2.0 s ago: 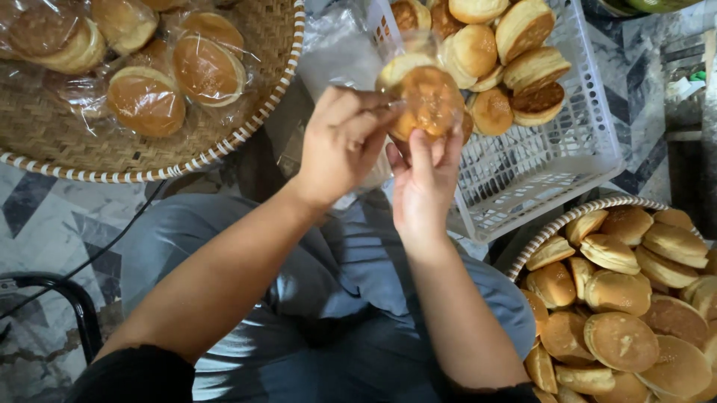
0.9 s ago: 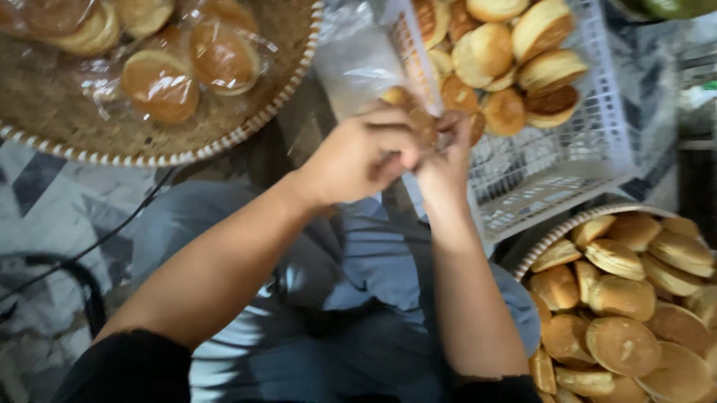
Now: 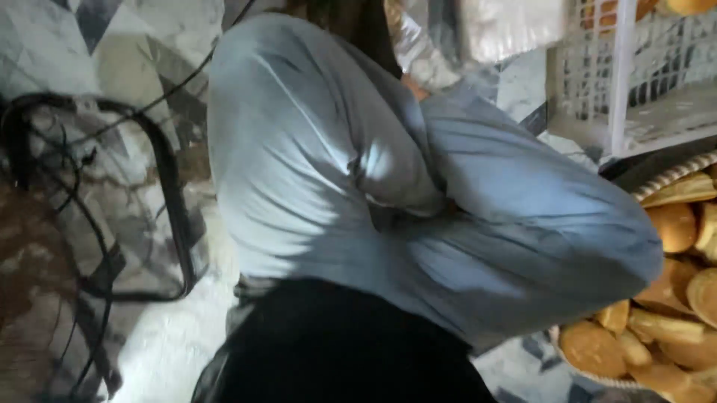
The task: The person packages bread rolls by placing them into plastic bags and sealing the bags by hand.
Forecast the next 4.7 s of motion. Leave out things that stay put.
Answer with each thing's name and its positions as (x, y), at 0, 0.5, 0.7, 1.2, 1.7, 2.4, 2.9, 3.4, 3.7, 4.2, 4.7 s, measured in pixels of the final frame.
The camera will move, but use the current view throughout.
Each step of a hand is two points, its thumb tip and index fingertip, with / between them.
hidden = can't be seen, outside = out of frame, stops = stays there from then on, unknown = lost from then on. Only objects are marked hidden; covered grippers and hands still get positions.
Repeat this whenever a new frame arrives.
clear plastic bag: hidden hidden hidden hidden hidden hidden (495, 75) (531, 87) (565, 87) (555, 66) (556, 46)
left hand: (307, 63)/(301, 61) (288, 100)/(278, 96) (293, 114)/(281, 108) (360, 86)/(341, 71) outside (519, 53)/(530, 6) (501, 49)/(499, 30) (520, 85)/(520, 36) (460, 91)/(481, 72) outside/(528, 27) (523, 32)/(518, 44)
right hand: (663, 160)/outside (668, 186)/(690, 175) unknown

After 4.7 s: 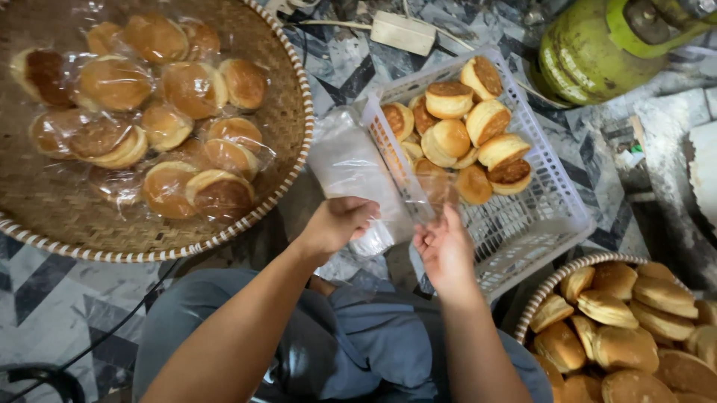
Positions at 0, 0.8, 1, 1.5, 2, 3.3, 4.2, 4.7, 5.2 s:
golden bread roll: (443, 198) (443, 198) (443, 198) (443, 198) hidden (479, 195) (397, 220) (424, 224) (413, 248)
clear plastic bag: (398, 207) (433, 219) (424, 217) (415, 221) (429, 212) (375, 206) (375, 214) (435, 228) (414, 251)
left hand: (373, 206)/(376, 211) (369, 207)/(368, 219) (365, 208)/(364, 225) (368, 223)/(351, 227) (359, 206)/(372, 203) (361, 194)/(357, 189) (359, 208)/(366, 199) (402, 238)/(417, 217) (386, 231)/(398, 226)
right hand: (450, 208)/(440, 213) (369, 231)/(395, 215) (372, 231)/(385, 219) (408, 213)/(410, 212) (423, 207)/(430, 200) (501, 204)/(478, 179) (408, 204)/(404, 194) (424, 208)/(434, 192) (421, 238)/(422, 227)

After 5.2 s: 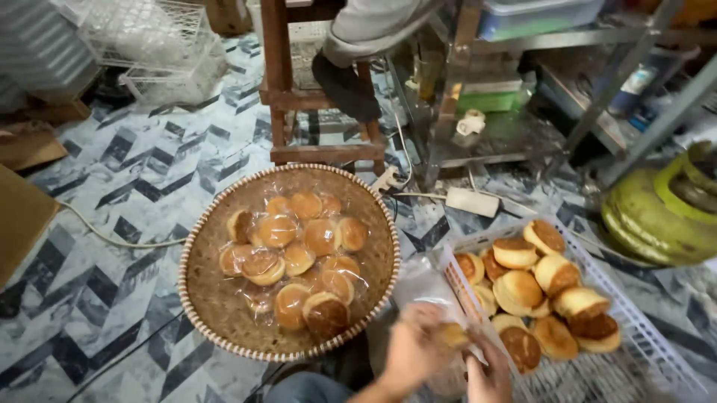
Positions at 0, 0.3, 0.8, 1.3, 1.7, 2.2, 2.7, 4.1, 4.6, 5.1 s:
golden bread roll: (450, 335) (312, 249) (254, 238) stops
clear plastic bag: (448, 332) (313, 250) (254, 239) stops
golden bread roll: (519, 345) (519, 345) (519, 345) (519, 345) (519, 345) (519, 345) (519, 345) (519, 345) (519, 345) (487, 302)
clear plastic bag: hidden (443, 349) (428, 334) (430, 333) (431, 334) (431, 316) (438, 321) (431, 333) (432, 315) (426, 311)
left hand: (433, 330)/(443, 325) (346, 283)/(329, 262) (382, 274)/(377, 259) (409, 294)/(405, 285) (412, 302)/(410, 288) (409, 295)/(399, 290) (406, 305)/(404, 299) (436, 341)/(418, 337) (414, 312)/(414, 309) (407, 304)/(420, 305)
right hand: (471, 346)/(472, 336) (456, 347)/(460, 340) (415, 377)/(422, 358) (451, 321)/(434, 327) (457, 329)/(444, 345) (450, 310)/(452, 308) (468, 321)/(466, 286) (443, 333)/(440, 336) (459, 313)/(464, 312) (483, 296)/(498, 285)

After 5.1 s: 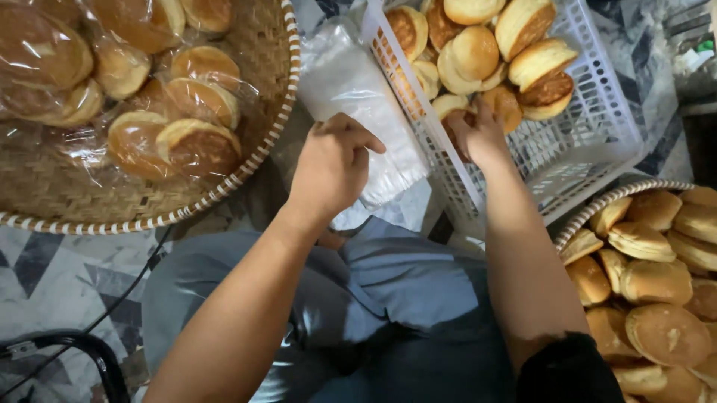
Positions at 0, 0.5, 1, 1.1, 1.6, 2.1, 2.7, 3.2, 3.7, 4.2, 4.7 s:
golden bread roll: (456, 123) (468, 137) (495, 134) (442, 191) (404, 165) (414, 151) (401, 167) (398, 161) (413, 151) (401, 203) (433, 152)
clear plastic bag: (387, 162) (378, 160) (375, 167) (367, 168) (375, 143) (372, 119) (365, 189) (366, 190) (368, 169) (395, 149) (430, 138)
left hand: (358, 155)/(377, 155) (354, 145)/(363, 137) (355, 159)/(375, 140) (356, 160)/(374, 134) (373, 168)/(395, 132) (374, 160)/(397, 118) (379, 140)/(385, 133) (397, 159)/(393, 131) (366, 134)/(374, 113) (374, 164)/(391, 137) (400, 186)/(424, 156)
right hand: (454, 117)/(472, 100) (477, 116)/(482, 117) (540, 141)/(495, 118) (487, 173)/(442, 156) (413, 162)/(412, 127) (422, 171)/(444, 117) (385, 204)/(412, 140) (393, 183)/(434, 122) (443, 152)/(405, 144) (415, 189)/(383, 157) (444, 148)/(438, 134)

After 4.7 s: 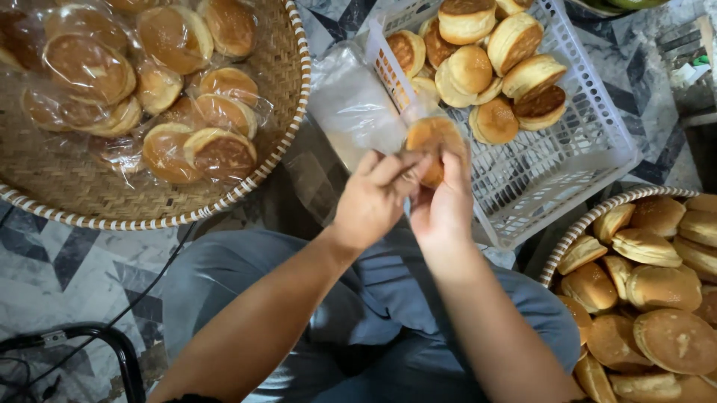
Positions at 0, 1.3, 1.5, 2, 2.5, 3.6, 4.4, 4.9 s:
golden bread roll: (435, 149) (127, 103) stops
clear plastic bag: (431, 137) (127, 105) stops
golden bread roll: hidden hidden hidden (463, 150) (463, 150) (463, 150) (463, 150) (495, 133)
clear plastic bag: hidden hidden hidden (393, 161) (409, 151) (401, 171) (384, 160) (385, 139)
left hand: (405, 183)/(427, 154) (370, 144)/(365, 117) (372, 141)/(371, 122) (348, 112)/(360, 118) (374, 141)/(376, 130) (404, 174)/(385, 178) (356, 157)/(369, 161) (349, 148)/(365, 119)
right hand: (446, 150)/(441, 138) (343, 212)/(347, 181) (344, 215)/(346, 197) (431, 167)/(419, 174) (459, 148)/(414, 160) (414, 170)/(438, 161) (472, 152)/(474, 122) (511, 133)/(501, 129)

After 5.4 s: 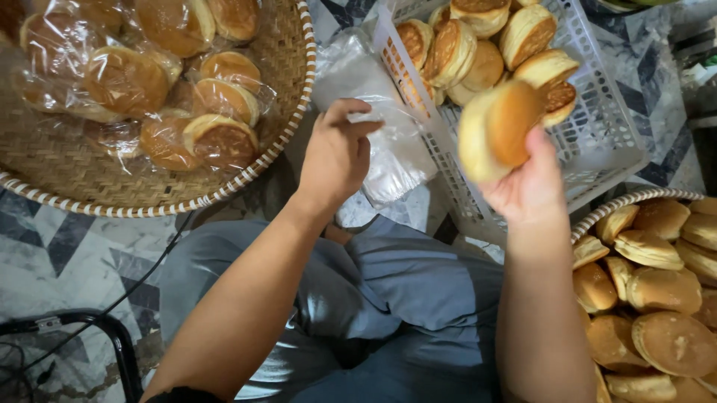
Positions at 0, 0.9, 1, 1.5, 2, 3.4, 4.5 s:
golden bread roll: (500, 130) (435, 142) (424, 136) (415, 144) hidden hidden (95, 36)
clear plastic bag: (390, 134) (432, 127) (424, 123) (419, 141) hidden hidden (93, 39)
clear plastic bag: hidden hidden hidden hidden (387, 175) (439, 142) (400, 165)
left hand: (359, 139)/(379, 118) (399, 169)/(419, 131) (396, 169)/(414, 131) (418, 194)/(443, 187) (249, 88)/(237, 71) (390, 122)/(397, 120) (375, 123)/(376, 135)
right hand: (541, 126)/(498, 112) (448, 132)/(442, 123) (444, 137)/(430, 128) (427, 148)/(446, 121) (393, 185)/(407, 166) (496, 129)/(490, 128) (424, 168)/(428, 166)

